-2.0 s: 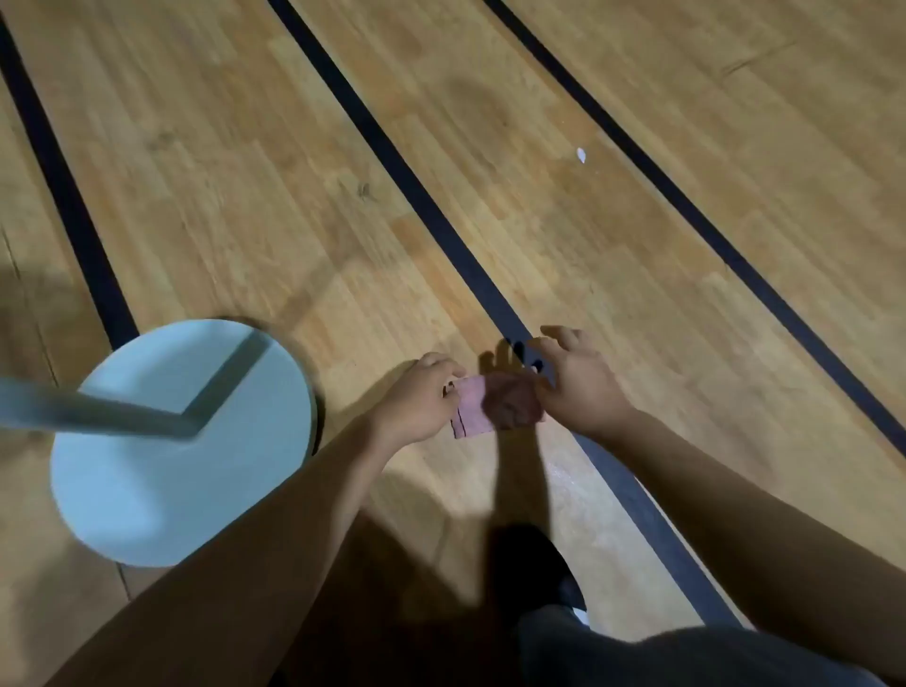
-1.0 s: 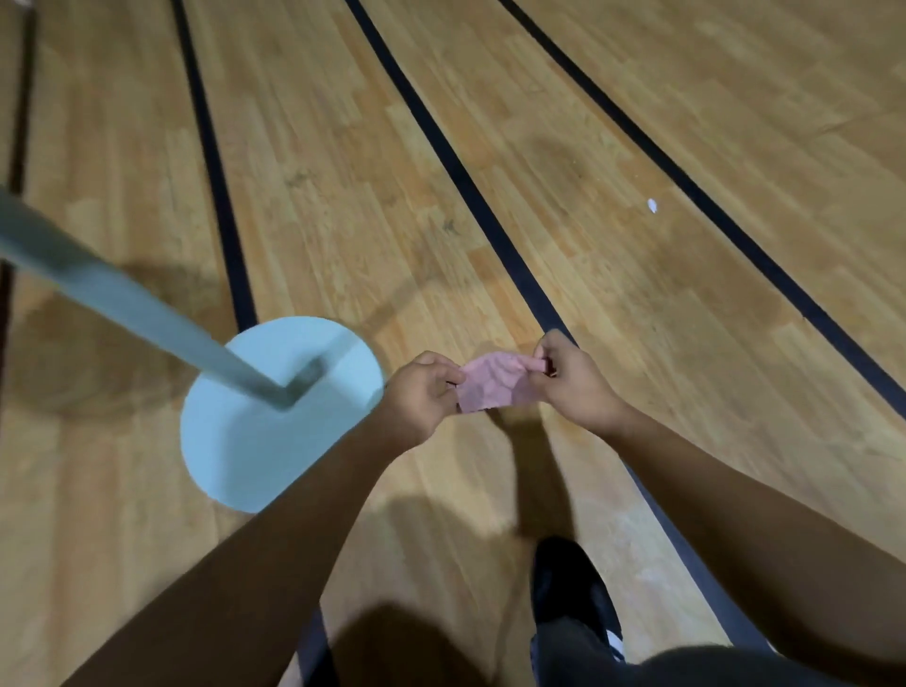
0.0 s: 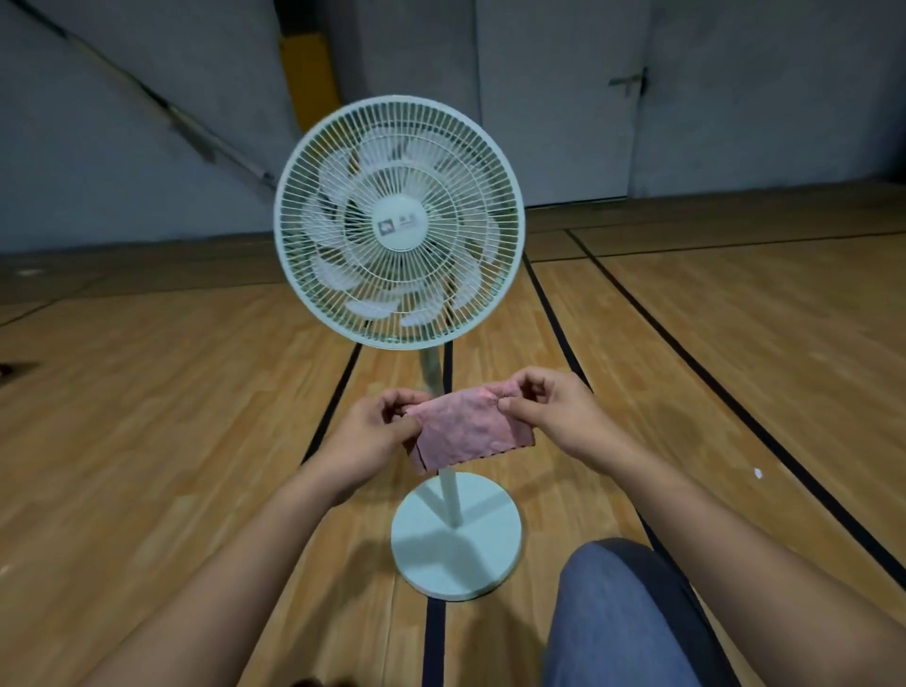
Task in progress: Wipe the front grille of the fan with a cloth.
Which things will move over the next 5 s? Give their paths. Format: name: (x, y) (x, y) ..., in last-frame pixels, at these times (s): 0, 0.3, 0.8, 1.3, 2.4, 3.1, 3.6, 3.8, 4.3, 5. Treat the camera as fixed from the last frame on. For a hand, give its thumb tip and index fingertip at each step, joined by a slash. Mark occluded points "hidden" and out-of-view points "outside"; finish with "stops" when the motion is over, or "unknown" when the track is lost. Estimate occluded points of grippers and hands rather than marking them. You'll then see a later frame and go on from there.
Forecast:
pink cloth: (469, 426) (438, 379) (431, 375) (415, 359) (427, 256) (352, 114) (354, 142) (365, 170) (350, 150) (352, 132)
left hand: (417, 421)/(428, 407) (395, 379)/(405, 380) (406, 367)/(411, 355) (406, 327)/(400, 333) (297, 278)/(278, 272) (316, 255)/(338, 281) (313, 253)/(338, 277) (318, 256)/(342, 273) (313, 257)/(340, 279) (316, 260)/(342, 283)
right hand: (501, 405)/(504, 405) (470, 360)/(470, 364) (465, 326)/(457, 328) (440, 301)/(464, 290) (431, 217)/(428, 226) (354, 112)/(364, 108) (365, 151)/(378, 155) (382, 181)/(376, 176) (359, 148)/(368, 155) (363, 135)/(377, 142)

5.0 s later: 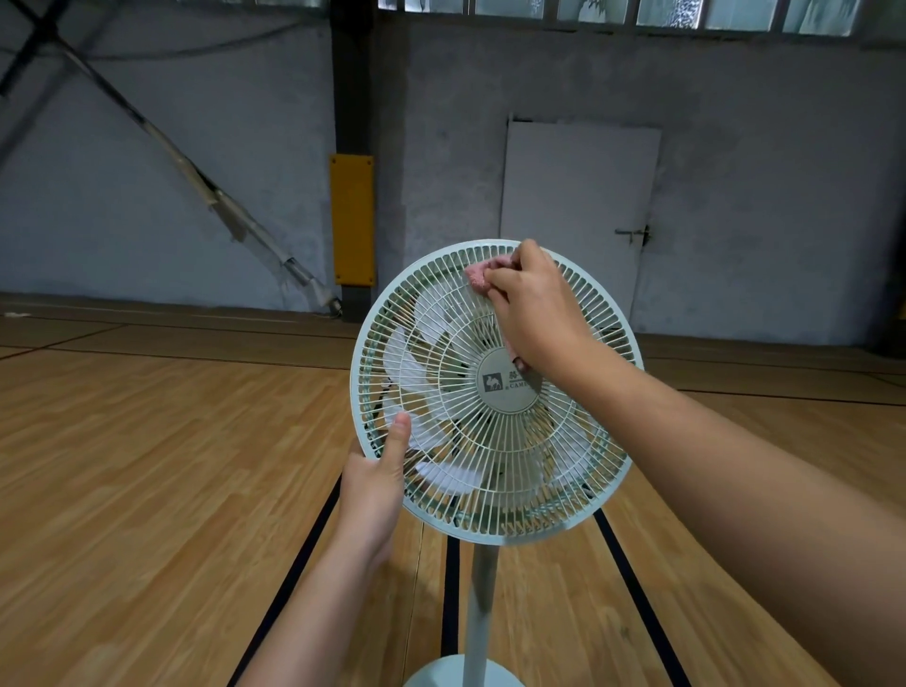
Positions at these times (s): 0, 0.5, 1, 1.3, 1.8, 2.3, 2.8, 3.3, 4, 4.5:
pink cloth: (481, 276) (493, 328) (506, 256) (501, 293) (517, 346) (528, 262) (518, 347) (538, 294) (523, 331) (539, 319)
left hand: (406, 411)/(416, 430) (407, 412)/(415, 435) (394, 412)/(383, 407) (393, 412)/(351, 380) (391, 423)/(350, 375) (387, 425)/(352, 375) stops
right hand: (487, 278)/(497, 287) (510, 349)/(508, 336) (519, 260)/(515, 248) (511, 302)/(508, 288) (525, 345)/(515, 323) (544, 263)/(535, 255) (523, 350)/(515, 338) (553, 291)/(536, 275) (531, 332)/(524, 326) (548, 321)/(539, 302)

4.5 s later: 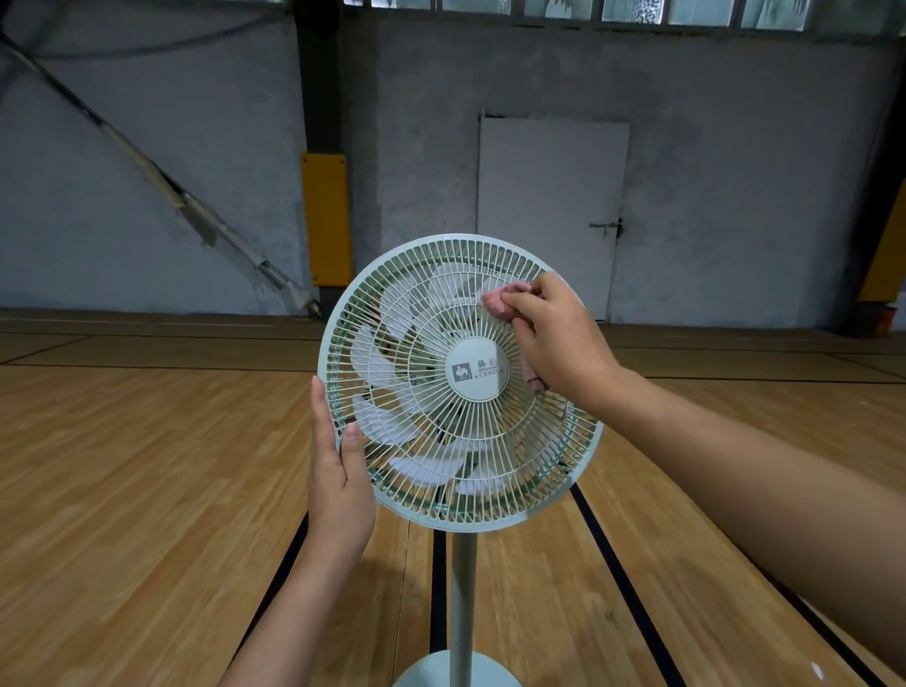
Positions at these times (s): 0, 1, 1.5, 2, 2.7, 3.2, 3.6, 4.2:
pink cloth: (505, 310) (500, 348) (552, 296) (516, 336) (554, 319) (529, 339) (513, 360) (576, 349)
right hand: (515, 312)/(506, 293) (510, 355)/(501, 331) (559, 297)/(555, 280) (522, 335)/(516, 326) (563, 324)/(558, 303) (536, 338)/(535, 337) (531, 371)/(522, 351) (578, 331)/(581, 333)

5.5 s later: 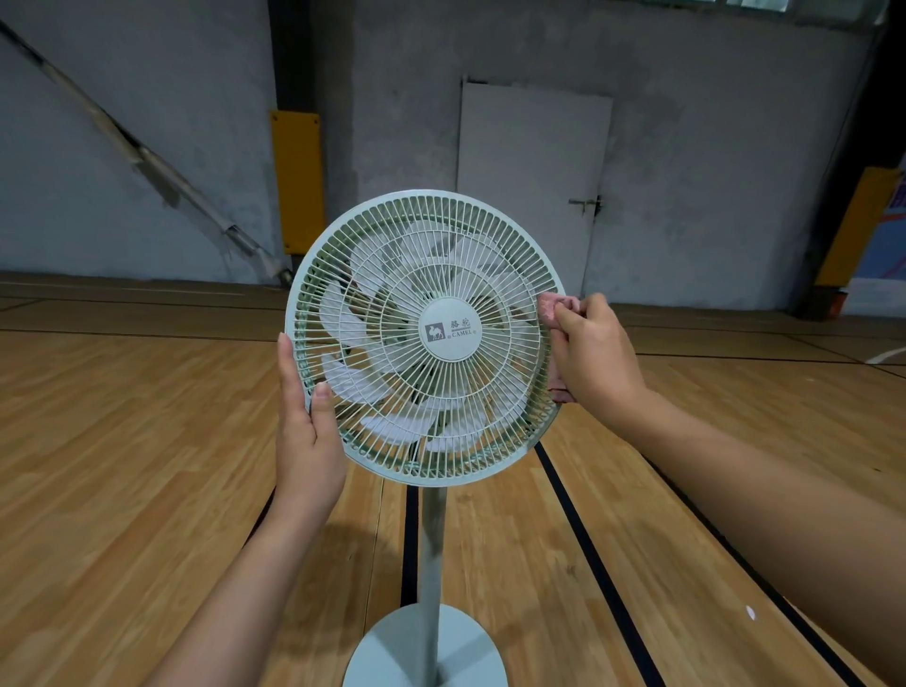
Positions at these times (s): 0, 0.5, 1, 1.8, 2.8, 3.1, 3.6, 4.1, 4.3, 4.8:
pink cloth: (553, 337) (494, 352) (579, 369) (489, 360) (481, 372) (493, 371) (560, 418) (502, 381) (492, 376) (551, 433)
right hand: (553, 313)/(558, 321) (500, 347)/(495, 328) (587, 355)/(580, 335) (497, 356)/(491, 335) (482, 352)/(484, 355) (503, 369)/(498, 344) (558, 400)/(558, 403) (505, 369)/(502, 359) (506, 372)/(496, 353) (551, 431)/(544, 423)

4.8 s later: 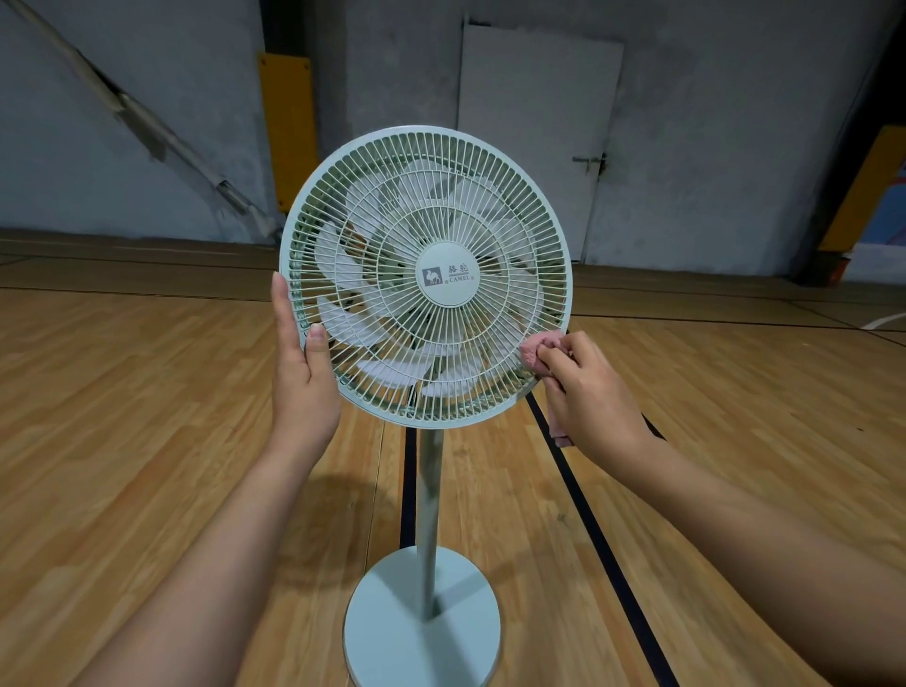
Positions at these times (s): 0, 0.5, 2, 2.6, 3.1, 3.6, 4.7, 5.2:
pink cloth: (548, 378) (501, 348) (475, 341) (506, 431) (483, 382) (467, 372) (456, 354) (467, 435)
right hand: (548, 376)/(541, 368) (511, 345)/(488, 330) (486, 321)/(472, 300) (515, 422)/(498, 415) (490, 361)/(467, 351) (478, 354)/(454, 334) (467, 331)/(457, 316) (468, 411)/(450, 402)

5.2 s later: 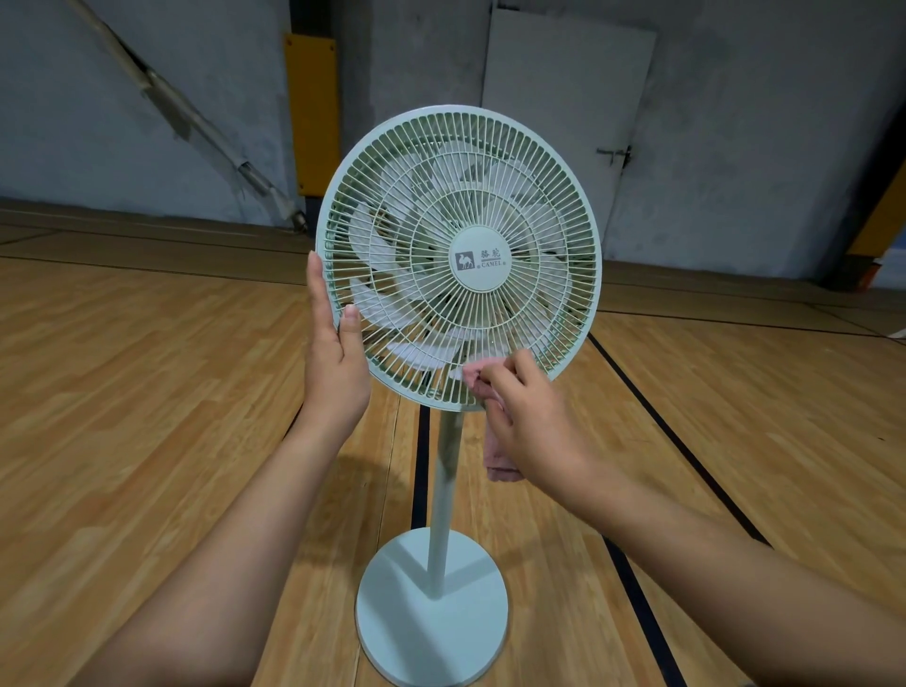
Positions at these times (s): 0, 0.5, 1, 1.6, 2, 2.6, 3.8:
pink cloth: (493, 416) (492, 415) (481, 334) (464, 440) (469, 379) (457, 393) (464, 341)
right hand: (495, 393)/(477, 383) (489, 391)/(471, 376) (486, 309)/(485, 297) (460, 410)/(443, 401) (468, 347)/(458, 336) (455, 363)/(444, 350) (471, 314)/(471, 303)

